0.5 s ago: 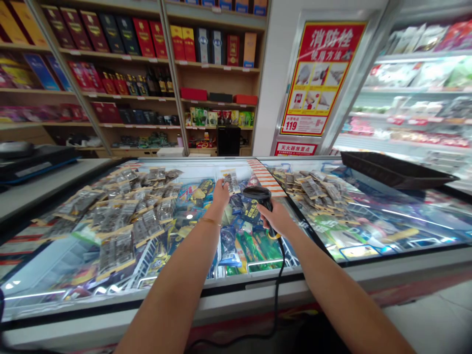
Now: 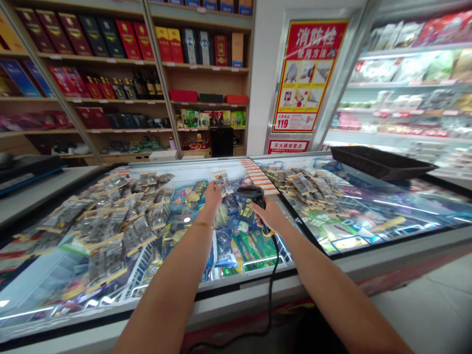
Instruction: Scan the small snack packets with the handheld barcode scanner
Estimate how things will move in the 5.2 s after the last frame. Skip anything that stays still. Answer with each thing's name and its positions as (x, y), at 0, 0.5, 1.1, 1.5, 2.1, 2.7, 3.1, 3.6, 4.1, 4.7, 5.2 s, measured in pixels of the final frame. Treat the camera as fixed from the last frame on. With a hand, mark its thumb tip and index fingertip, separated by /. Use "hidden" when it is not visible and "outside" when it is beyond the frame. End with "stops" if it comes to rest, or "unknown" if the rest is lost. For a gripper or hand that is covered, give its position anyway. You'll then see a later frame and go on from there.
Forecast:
black and yellow barcode scanner: (255, 199) (312, 193) (354, 192) (307, 192) (251, 189) (247, 196) (248, 197) (252, 197) (251, 199) (287, 190) (394, 192)
small clear snack packet with tan edges: (241, 186) (260, 190) (303, 198) hidden hidden hidden hidden hidden hidden hidden hidden
small clear snack packet with tan edges: hidden hidden hidden hidden (160, 180) (161, 179) (208, 171) (223, 186) (223, 185) (236, 182) (325, 179)
right hand: (249, 205)/(256, 208) (303, 196)/(309, 203) (340, 194)/(347, 200) (296, 193)/(303, 199) (243, 193)/(249, 196) (240, 204)/(245, 205) (241, 203)/(247, 206) (245, 202)/(251, 205) (245, 204)/(252, 207) (279, 191)/(285, 197) (379, 192)/(384, 202)

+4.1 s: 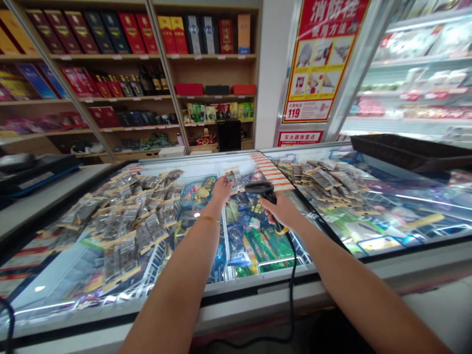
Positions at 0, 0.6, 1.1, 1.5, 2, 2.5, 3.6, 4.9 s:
black and yellow barcode scanner: (265, 195) (307, 185) (447, 186) (461, 192) (380, 183) (276, 183) (279, 188) (279, 187)
small clear snack packet with tan edges: (233, 180) (247, 177) (349, 172) hidden hidden hidden hidden hidden
small clear snack packet with tan edges: hidden hidden hidden hidden hidden (172, 175) (236, 186) hidden
left hand: (233, 183)/(234, 179) (246, 177)/(238, 171) (357, 177)/(354, 171) (378, 208)/(367, 198) (295, 179)/(292, 174) (183, 181)/(181, 181) (243, 189)/(232, 188) unknown
right hand: (259, 200)/(266, 204) (297, 186)/(304, 192) (425, 186)/(431, 197) (435, 190)/(440, 202) (363, 182)/(371, 192) (265, 183)/(274, 189) (270, 192)/(277, 197) (271, 192)/(278, 197)

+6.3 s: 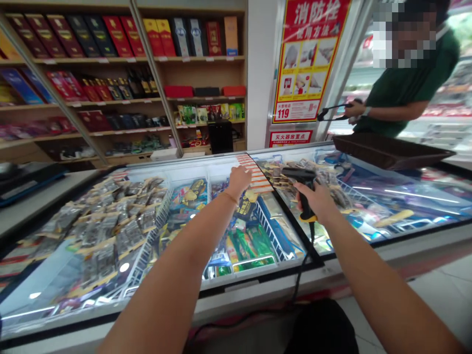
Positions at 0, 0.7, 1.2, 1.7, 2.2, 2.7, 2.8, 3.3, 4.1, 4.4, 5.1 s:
black and yellow barcode scanner: (303, 184) (248, 193) (250, 195) (246, 197) (241, 199) (257, 192) (269, 188) (342, 187) (281, 187) (246, 187) (248, 195)
small clear snack packet with tan edges: hidden (191, 189) (195, 194) (198, 188) (202, 182) (209, 184) (218, 188) (280, 191) hidden hidden hidden
right hand: (292, 183)/(300, 189) (237, 196)/(247, 199) (241, 199)/(250, 202) (237, 202)/(246, 205) (234, 208)/(243, 211) (248, 195)/(256, 199) (260, 193)/(269, 198) (328, 188)/(337, 196) (270, 188)/(280, 195) (235, 190)/(245, 195) (238, 201)/(247, 203)

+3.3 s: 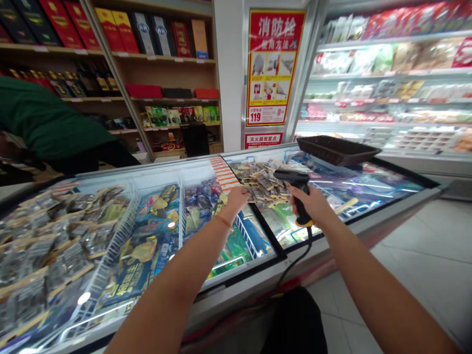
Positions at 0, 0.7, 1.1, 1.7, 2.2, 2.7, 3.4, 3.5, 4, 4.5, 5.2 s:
black and yellow barcode scanner: (297, 185) (246, 189) (212, 192) (215, 199) (214, 199) (206, 205) (215, 199) (227, 195) (295, 187) (250, 191) (215, 198)
small clear snack packet with tan edges: hidden hidden hidden (169, 213) (179, 198) (174, 195) (180, 197) (194, 196) (253, 192) hidden hidden
left hand: (247, 195)/(248, 198) (228, 193)/(232, 192) (146, 213)/(142, 209) (172, 213)/(164, 206) (176, 197)/(175, 192) (173, 197)/(167, 191) (182, 197)/(176, 194) (192, 196)/(185, 192) (255, 193)/(253, 192) (211, 189)/(210, 188) (152, 203)/(141, 205)
right hand: (285, 187)/(294, 193) (236, 190)/(246, 196) (201, 195)/(212, 199) (204, 206)/(215, 208) (205, 206)/(215, 208) (199, 216)/(209, 218) (206, 205)/(215, 208) (218, 197)/(228, 202) (283, 189)/(291, 195) (242, 195)/(250, 200) (205, 204)/(215, 206)

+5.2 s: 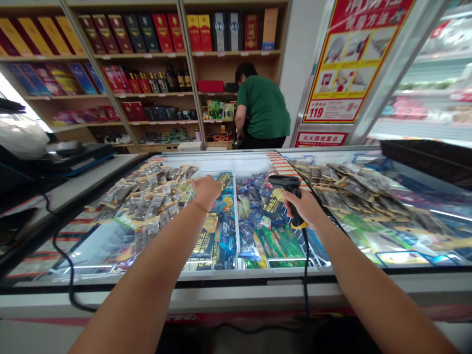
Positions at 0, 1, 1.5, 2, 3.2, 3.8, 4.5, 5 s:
black and yellow barcode scanner: (290, 189) (286, 192) (280, 195) (302, 190) (317, 182) (287, 190) (290, 190) (295, 187)
small clear snack packet with tan edges: (147, 234) (147, 234) (147, 234) (147, 234) (147, 234) (154, 248) (208, 194) (226, 185)
left hand: (220, 183)/(210, 183) (234, 182)/(229, 175) unknown
right hand: (279, 193)/(286, 197) (276, 198)/(283, 203) (273, 205)/(280, 208) (294, 192)/(301, 198) (303, 186)/(313, 192) (276, 192)/(285, 196) (279, 193)/(287, 198) (284, 188)/(291, 194)

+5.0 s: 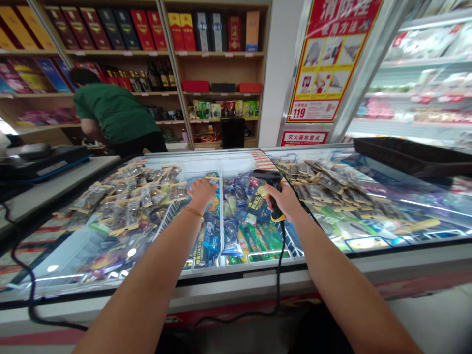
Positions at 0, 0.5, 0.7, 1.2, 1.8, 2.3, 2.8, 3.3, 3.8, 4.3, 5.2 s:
black and yellow barcode scanner: (271, 184) (272, 183) (268, 185) (258, 189) (286, 183) (376, 185) (348, 183) (265, 180) (269, 189) (263, 190) (253, 193)
small clear snack packet with tan edges: (209, 185) (222, 177) (228, 173) (226, 173) (247, 177) (313, 181) hidden hidden hidden hidden hidden
small clear snack packet with tan edges: hidden hidden hidden hidden hidden hidden hidden (192, 190) (206, 187) (215, 184) (212, 175)
right hand: (262, 186)/(269, 191) (264, 185)/(270, 190) (259, 189)/(266, 194) (254, 198)/(260, 201) (277, 187)/(283, 192) (359, 187)/(368, 195) (333, 185)/(341, 192) (256, 183)/(264, 188) (259, 190)/(266, 195) (254, 196)/(262, 200) (249, 204)/(256, 207)

